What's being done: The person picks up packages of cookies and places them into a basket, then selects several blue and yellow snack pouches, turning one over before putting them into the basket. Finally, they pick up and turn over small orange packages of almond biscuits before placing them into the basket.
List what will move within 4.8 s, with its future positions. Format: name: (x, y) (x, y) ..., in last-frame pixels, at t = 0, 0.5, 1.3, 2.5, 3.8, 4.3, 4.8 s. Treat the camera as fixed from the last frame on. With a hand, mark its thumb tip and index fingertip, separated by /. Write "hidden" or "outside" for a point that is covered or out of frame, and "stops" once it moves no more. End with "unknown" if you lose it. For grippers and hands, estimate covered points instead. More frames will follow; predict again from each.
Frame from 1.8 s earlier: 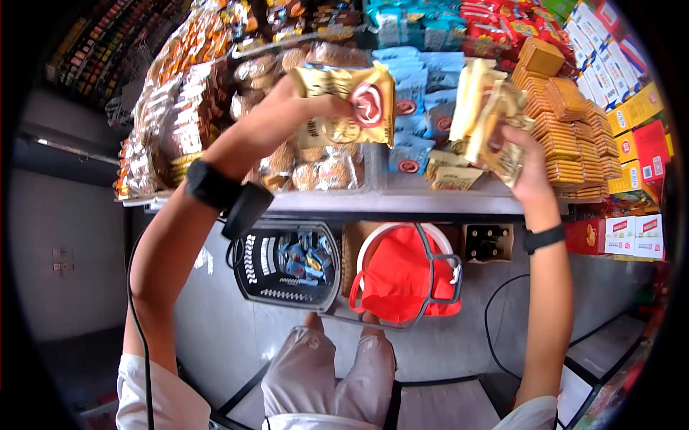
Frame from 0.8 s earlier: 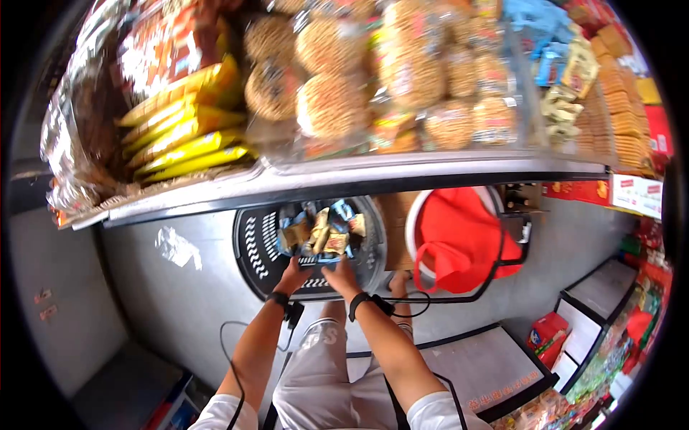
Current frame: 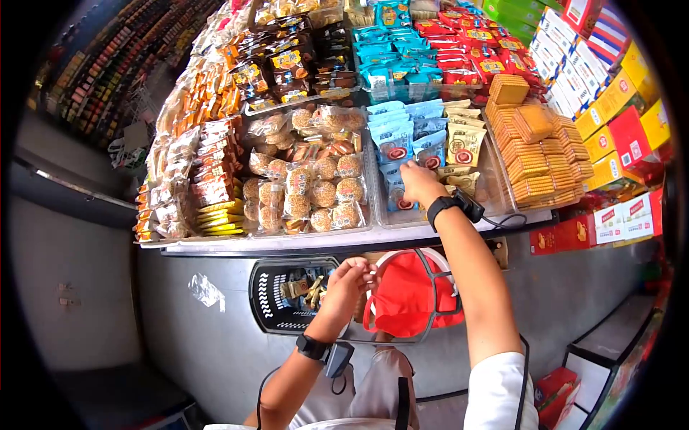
light blue snack pouch: (399, 193) (403, 197) (209, 425) (133, 387) (149, 373) (156, 373) (162, 374)
left hand: (360, 265)/(366, 266) (364, 218)/(377, 222) (176, 420)/(192, 392) (98, 347)/(127, 358) (112, 332)/(141, 340) (119, 328)/(151, 338) (128, 323)/(159, 337)
right hand: (410, 189)/(405, 175) (422, 184)/(418, 181) outside/(223, 405) (128, 403)/(137, 377) (143, 388)/(158, 354) (145, 385)/(167, 352) (155, 408)/(171, 353)

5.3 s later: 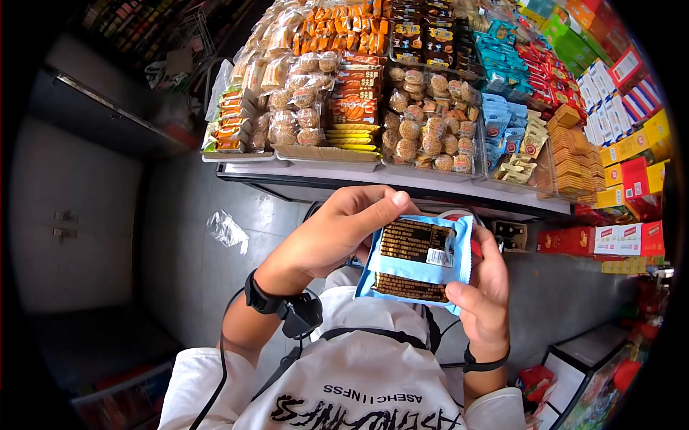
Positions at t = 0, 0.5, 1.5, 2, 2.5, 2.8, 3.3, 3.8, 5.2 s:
light blue snack pouch: (416, 260) (369, 258) hidden hidden hidden hidden hidden hidden hidden
bunch of blue and yellow snack pouches: (514, 129) (513, 129) (513, 130) (512, 131) (513, 132) (514, 131) (526, 131) (529, 164) hidden
left hand: (400, 197)/(412, 218) (362, 244)/(365, 246) (511, 132)/(484, 120) (503, 141)/(488, 118) (502, 145)/(488, 112) (506, 143)/(488, 111) (521, 146)/(508, 116) (516, 202)/(500, 160) (471, 135)/(472, 137)
right hand: (452, 286)/(462, 222) (380, 262)/(382, 253) (524, 137)/(536, 139) (524, 139)/(522, 123) (526, 142)/(520, 123) (527, 140)/(521, 131) (533, 137)/(528, 126) (543, 183)/(532, 153) (497, 128)/(498, 126)

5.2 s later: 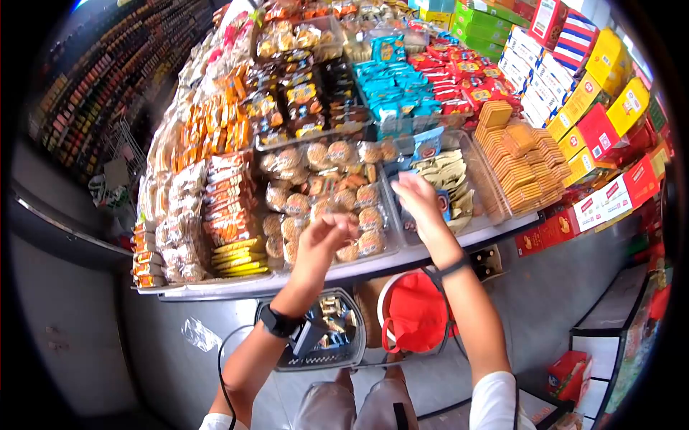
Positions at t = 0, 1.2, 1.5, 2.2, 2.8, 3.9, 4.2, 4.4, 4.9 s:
bunch of light blue snack pouches: (407, 193) (421, 183) (426, 201) (413, 211) (421, 191) (312, 334) (311, 323) stops
left hand: (343, 225)/(350, 223) (325, 174)/(318, 177) (424, 186)/(411, 179) (403, 189)/(394, 165) (419, 179)/(404, 148) (307, 347)/(287, 334) (328, 326)/(329, 322) (382, 295)/(384, 283) (445, 213)/(424, 171)
right hand: (395, 185)/(399, 178) (415, 192)/(415, 168) (434, 221)/(425, 192) (409, 226)/(413, 204) (441, 205)/(442, 189) (314, 350)/(326, 329) (331, 331)/(334, 324) (408, 285)/(410, 279) (465, 195)/(449, 166)

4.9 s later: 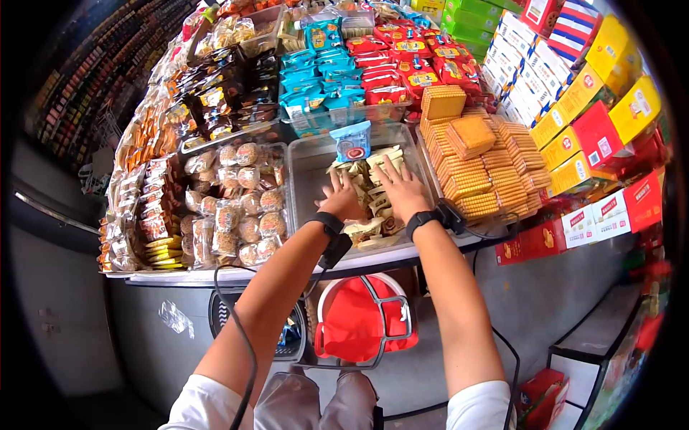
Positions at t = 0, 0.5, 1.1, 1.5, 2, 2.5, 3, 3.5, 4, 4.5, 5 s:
bunch of yellow snack pouches: (355, 183) (360, 188) (364, 201) (358, 204) (360, 190) (332, 164) (215, 308) (232, 339) (259, 321) hidden hidden
bunch of yellow snack pouches: (384, 185) (384, 201) (390, 216) (388, 219) (392, 219) (383, 196) (334, 346) (261, 339) (272, 314) hidden hidden
left hand: (369, 221)/(350, 171) (356, 211)/(347, 166) (368, 216)/(365, 170) (362, 212)/(356, 187) (362, 220)/(351, 179) (341, 185)/(302, 155) (221, 343)/(217, 294) (239, 343)/(235, 331) (254, 336)/(255, 335) (275, 286)/(277, 285) (343, 215)/(337, 206)
right hand: (400, 201)/(378, 166) (384, 184)/(382, 175) (398, 220)/(378, 191) (396, 227)/(378, 205) (397, 232)/(384, 204) (380, 206)/(382, 181) (336, 360)/(330, 323) (258, 336)/(260, 332) (264, 339)/(268, 336) (368, 236)/(370, 227) (368, 237)/(367, 221)

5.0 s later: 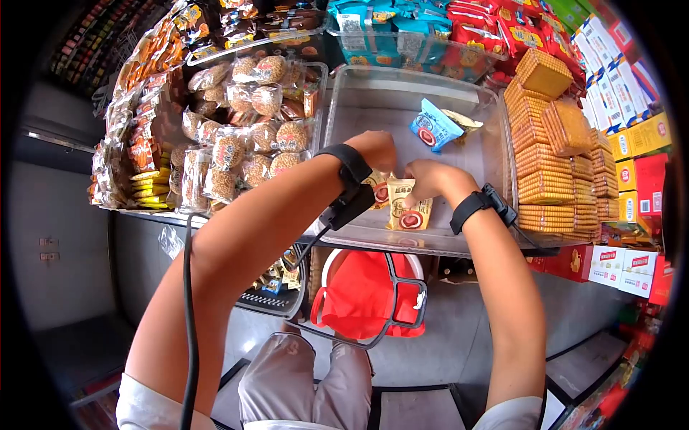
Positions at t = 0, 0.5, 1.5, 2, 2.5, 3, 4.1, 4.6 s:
yellow snack pouch: (377, 189) (387, 181) (264, 227) (66, 351) hidden hidden hidden hidden
yellow snack pouch: (409, 204) (441, 175) (424, 177) hidden hidden hidden hidden hidden
light blue snack pouch: (434, 126) (434, 126) (413, 146) (69, 327) hidden hidden hidden hidden
left hand: (386, 173)/(380, 160) (386, 186)/(378, 165) (274, 195)/(264, 202) unknown
right hand: (411, 209)/(412, 186) (446, 187)/(447, 172) (428, 172)/(436, 160) unknown

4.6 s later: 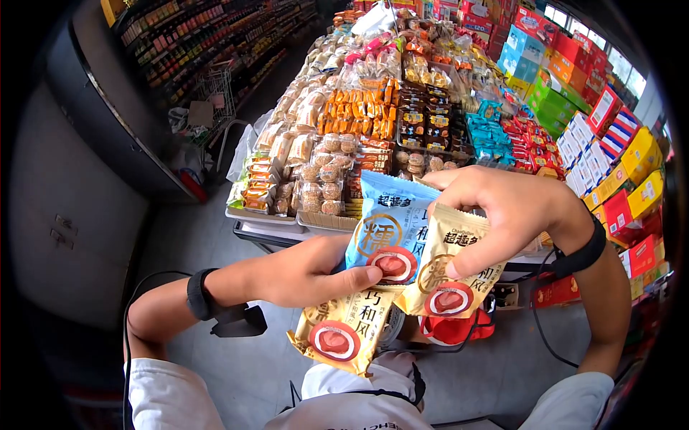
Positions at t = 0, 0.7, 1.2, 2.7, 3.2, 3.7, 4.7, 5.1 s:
yellow snack pouch: (453, 264) (391, 309) (362, 314) hidden hidden hidden hidden hidden
light blue snack pouch: (390, 228) (372, 290) (355, 306) hidden hidden hidden hidden hidden
left hand: (382, 281)/(393, 262) (365, 312)/(358, 303) (347, 319)/(338, 314) (344, 330)/(349, 333) (280, 317)/(285, 319) (221, 296)/(224, 298) (223, 305)/(226, 307) (234, 298)/(240, 300)
right hand: (462, 274)/(438, 233) (390, 307)/(391, 296) (359, 321)/(362, 316) (448, 375)/(446, 377) (427, 369)/(424, 372) (359, 355)/(357, 356) (356, 350)/(354, 352) (369, 336)/(369, 339)

